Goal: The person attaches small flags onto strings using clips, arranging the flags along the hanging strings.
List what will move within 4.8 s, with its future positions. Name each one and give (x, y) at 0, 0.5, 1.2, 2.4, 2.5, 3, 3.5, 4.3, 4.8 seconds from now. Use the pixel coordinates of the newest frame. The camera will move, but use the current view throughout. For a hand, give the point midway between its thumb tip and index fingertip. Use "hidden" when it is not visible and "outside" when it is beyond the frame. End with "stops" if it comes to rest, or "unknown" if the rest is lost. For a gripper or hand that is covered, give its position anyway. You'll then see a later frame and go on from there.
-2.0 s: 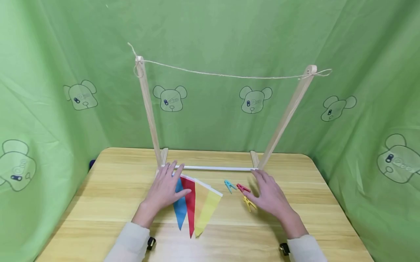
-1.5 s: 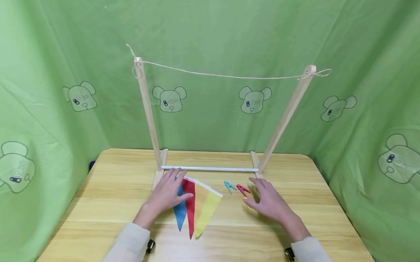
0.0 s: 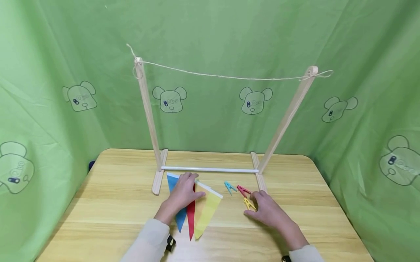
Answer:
yellow clothespin: (249, 205) (249, 205) (249, 204) (249, 205) (250, 205) (250, 206) (251, 205) (253, 199) (255, 191)
right hand: (257, 205) (257, 206) (259, 206) (261, 208) (261, 208) (261, 207) (262, 207) (265, 201) (267, 194)

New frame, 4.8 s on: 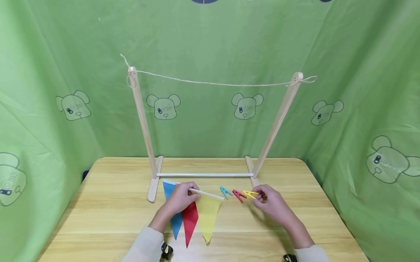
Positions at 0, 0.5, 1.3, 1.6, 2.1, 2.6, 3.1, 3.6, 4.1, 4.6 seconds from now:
yellow triangular flag: (208, 210) (209, 204) (211, 193) (211, 189) (213, 178) (214, 172) (215, 166) (218, 160) (222, 153) (225, 148)
yellow clothespin: (250, 194) (252, 187) (254, 177) (256, 171) (258, 164) (257, 160) (258, 155) (261, 148) (264, 137) (270, 128)
left hand: (211, 193) (211, 188) (214, 179) (214, 175) (216, 165) (217, 160) (218, 155) (221, 148) (224, 141) (227, 136)
right hand: (262, 196) (263, 189) (266, 178) (268, 173) (270, 166) (270, 161) (271, 156) (274, 150) (278, 139) (283, 131)

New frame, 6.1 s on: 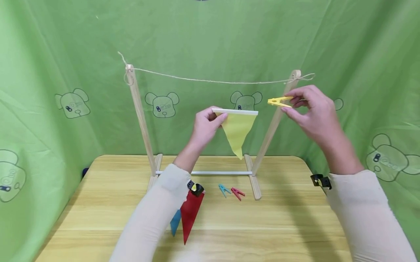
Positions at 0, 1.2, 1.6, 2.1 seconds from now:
yellow triangular flag: (237, 127) (251, 116) (253, 113) (254, 113)
yellow clothespin: (280, 101) (289, 83) (289, 79) (289, 78)
left hand: (238, 115) (249, 102) (251, 99) (252, 98)
right hand: (294, 103) (303, 85) (304, 81) (304, 80)

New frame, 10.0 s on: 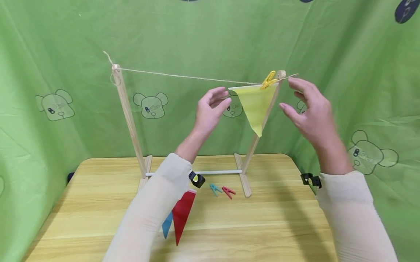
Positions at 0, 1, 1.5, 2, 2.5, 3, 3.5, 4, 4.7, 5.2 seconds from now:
left hand: (238, 94) (220, 123) (210, 137) (203, 150) (196, 161) (189, 169) (183, 176) (183, 182) (182, 186) (183, 186)
right hand: (293, 95) (274, 134) (261, 150) (252, 163) (245, 174) (242, 183) (239, 188) (239, 192) stops

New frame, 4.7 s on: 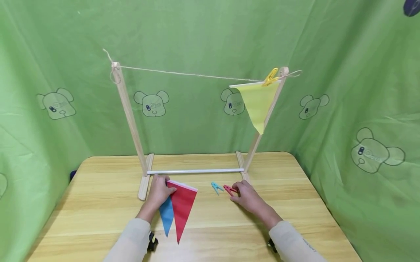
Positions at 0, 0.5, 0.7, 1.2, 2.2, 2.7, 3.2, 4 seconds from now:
red triangular flag: (182, 204) (181, 204) (182, 203) (182, 203) (182, 204) (185, 200) (185, 199) (184, 194)
red clothespin: (230, 190) (230, 189) (230, 189) (229, 189) (231, 190) (231, 188) (231, 189) (232, 179)
left hand: (184, 184) (184, 185) (184, 184) (184, 186) (186, 185) (186, 183) (188, 181) (188, 176)
right hand: (241, 192) (241, 192) (241, 192) (241, 192) (241, 193) (242, 190) (242, 190) (243, 181)

